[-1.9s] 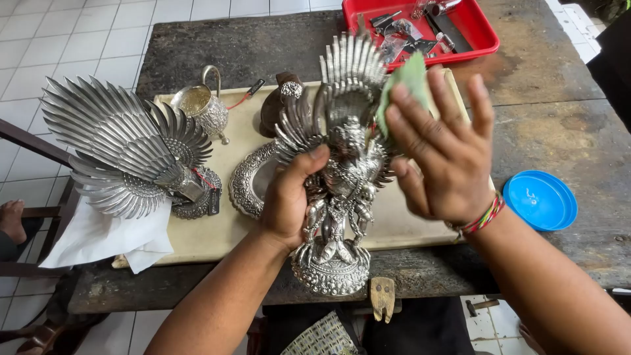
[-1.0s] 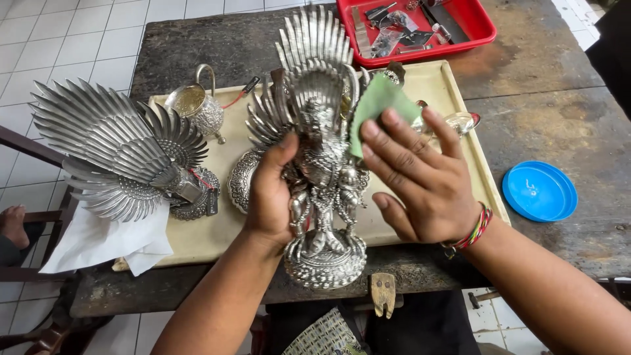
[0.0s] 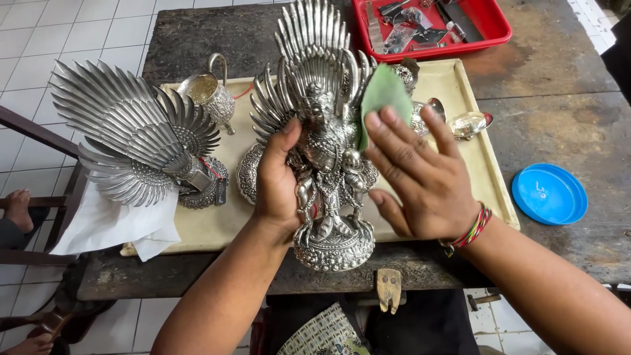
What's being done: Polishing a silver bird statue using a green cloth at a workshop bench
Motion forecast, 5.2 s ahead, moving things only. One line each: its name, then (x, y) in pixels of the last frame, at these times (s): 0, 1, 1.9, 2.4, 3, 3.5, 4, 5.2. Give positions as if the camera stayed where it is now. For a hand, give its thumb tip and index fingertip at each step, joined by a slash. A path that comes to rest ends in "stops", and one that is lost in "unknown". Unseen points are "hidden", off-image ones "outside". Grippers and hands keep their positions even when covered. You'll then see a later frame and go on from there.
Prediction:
silver winged bird statue: (324, 148) (333, 154) (343, 157) (353, 167) (351, 168) (354, 171) (328, 154) (322, 153)
green polishing cloth: (385, 99) (389, 89) (398, 92) (416, 74) (410, 92) (401, 78) (392, 75) (380, 108)
left hand: (297, 133)/(302, 117) (305, 138)/(329, 130) (316, 144)/(327, 142) (326, 153)/(337, 144) (329, 149)/(342, 135) (335, 155)/(341, 134) (301, 139)/(320, 133) (292, 139)/(307, 136)
right hand: (369, 197)/(359, 146) (374, 199)/(372, 130) (387, 197)/(379, 131) (400, 188)/(399, 116) (390, 178)/(391, 123) (391, 181)/(398, 105) (377, 186)/(378, 109) (373, 212)/(363, 146)

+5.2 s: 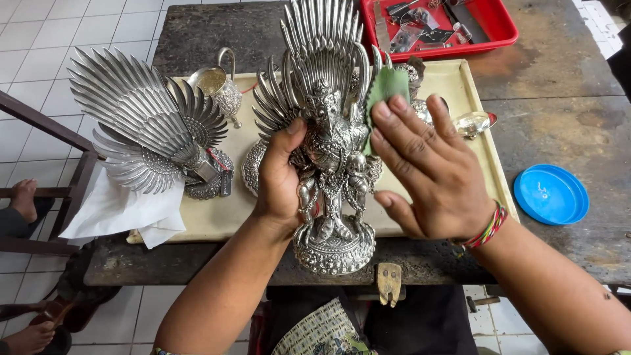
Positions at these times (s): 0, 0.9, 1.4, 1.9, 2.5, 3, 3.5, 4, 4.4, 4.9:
silver winged bird statue: (328, 143) (328, 140) (326, 143) (335, 147) (310, 135) (304, 134) (312, 137) (324, 148) (316, 145) (347, 168)
green polishing cloth: (386, 99) (385, 106) (387, 105) (391, 120) (360, 112) (358, 132) (368, 131) (371, 119) (369, 137) (389, 113)
left hand: (299, 129)/(313, 127) (297, 130)/(309, 127) (295, 133)/(307, 123) (305, 138)/(316, 128) (278, 118)/(293, 115) (269, 118)/(280, 118) (280, 118)/(288, 115) (297, 131)/(315, 124) (283, 133)/(287, 131) (326, 145)/(354, 130)
right hand: (377, 200)/(369, 136) (375, 210)/(364, 149) (378, 222)/(361, 154) (395, 131)/(401, 127) (358, 204)/(348, 126) (361, 218)/(344, 146) (367, 213)/(349, 148) (382, 193)/(363, 126) (370, 219)/(355, 149) (385, 208)/(378, 114)

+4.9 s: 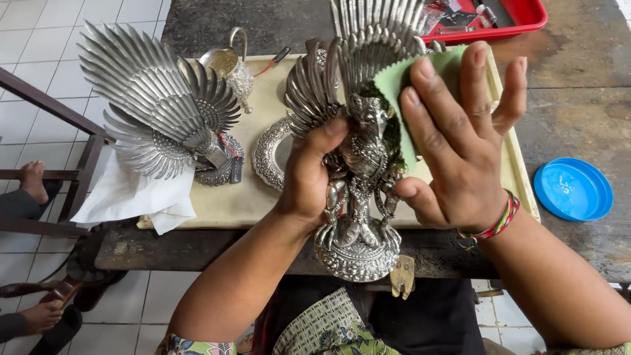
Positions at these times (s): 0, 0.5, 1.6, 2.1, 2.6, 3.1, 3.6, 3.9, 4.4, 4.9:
silver winged bird statue: (365, 153) (357, 137) (344, 128) (343, 126) (348, 131) (354, 130) (355, 128) (341, 120) (334, 117) (329, 114)
green polishing cloth: (414, 94) (411, 92) (392, 75) (402, 77) (409, 72) (411, 70) (403, 76) (394, 88) (394, 80) (388, 83)
left hand: (344, 128)/(372, 113) (337, 119)/(357, 104) (312, 118)/(331, 103) (309, 116)/(319, 99) (317, 114)/(337, 104) (326, 115)/(350, 101) (332, 109)/(356, 98) (312, 112)/(320, 95) (306, 104)/(316, 92) (294, 101)/(298, 90)
right hand: (407, 196)/(402, 95) (413, 202)/(400, 96) (398, 177)/(386, 84) (399, 162)/(388, 77) (404, 157)/(402, 67) (401, 165)/(400, 73) (402, 161)/(395, 74) (391, 176)/(386, 94) (400, 169)/(389, 81) (399, 157)/(381, 85)

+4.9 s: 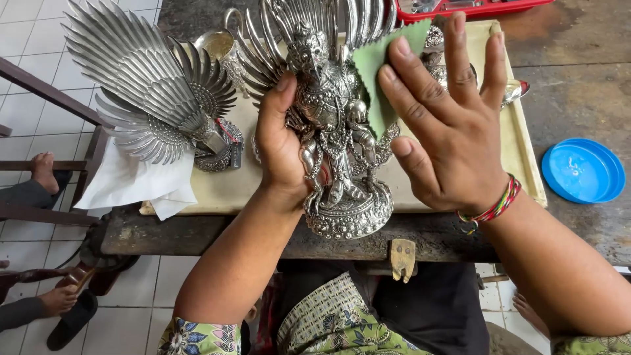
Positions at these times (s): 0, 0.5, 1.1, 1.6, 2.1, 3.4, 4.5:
silver winged bird statue: (327, 104) (326, 104) (331, 110) (351, 117) (360, 117) (358, 126) (356, 131)
green polishing cloth: (386, 69) (388, 93) (390, 80) (404, 67) (419, 47) (413, 69) (414, 79)
left hand: (290, 90)/(295, 78) (293, 85)/(302, 78) (301, 91)/(320, 71) (325, 95)/(347, 82) (328, 105)/(340, 89) (331, 102)/(341, 123) (333, 109)/(358, 94)
right hand: (399, 147)/(380, 71) (386, 174)/(373, 96) (392, 169)/(376, 78) (412, 151)/(394, 62) (420, 127)/(412, 29) (406, 169)/(405, 74) (412, 175)/(406, 79)

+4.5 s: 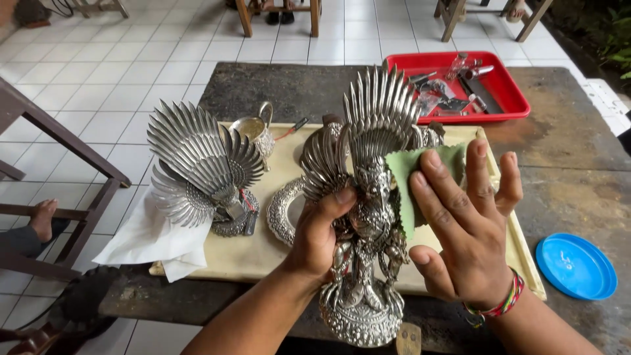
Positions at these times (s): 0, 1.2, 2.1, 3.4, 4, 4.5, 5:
silver winged bird statue: (369, 215) (368, 213) (370, 212) (381, 220) (378, 221) (363, 208) (358, 206)
green polishing cloth: (419, 179) (419, 187) (426, 175) (442, 168) (441, 167) (420, 177) (414, 170)
left hand: (351, 196)/(371, 184) (353, 197)/(372, 171) (351, 195)/(358, 203) (365, 201)/(373, 168) (362, 199)/(381, 174) (346, 189)/(347, 202) (334, 188)/(341, 209)
right hand: (419, 259)/(412, 178) (418, 266)/(408, 190) (417, 244)/(423, 170) (420, 238)/(439, 165) (420, 255)/(428, 173) (407, 259)/(404, 188) (401, 241)/(407, 175)

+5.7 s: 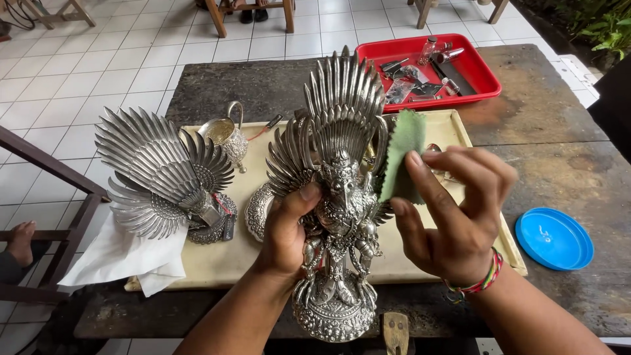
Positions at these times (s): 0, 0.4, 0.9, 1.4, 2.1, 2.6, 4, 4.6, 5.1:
silver winged bird statue: (339, 207) (348, 215) (363, 207) (372, 177) (348, 181) (359, 209) (351, 205) stops
green polishing cloth: (402, 154) (424, 186) (429, 178) (429, 170) (405, 177) (364, 200) (354, 181) (360, 213) (350, 221)
left hand: (316, 191)/(340, 182) (325, 204)/(337, 180) (336, 195)/(356, 177) (397, 231)/(353, 146) (354, 189)/(356, 157) (349, 204)/(373, 160) (336, 200)/(355, 151) (325, 197)/(359, 159) (331, 190)/(379, 199)
right hand: (398, 203)/(410, 158) (434, 186)/(431, 166) (428, 191)/(426, 183) (424, 181)/(425, 178) (414, 250)/(372, 178) (352, 304)/(363, 193) (352, 306)/(362, 176) (345, 311)/(360, 219) (341, 331)/(356, 224)

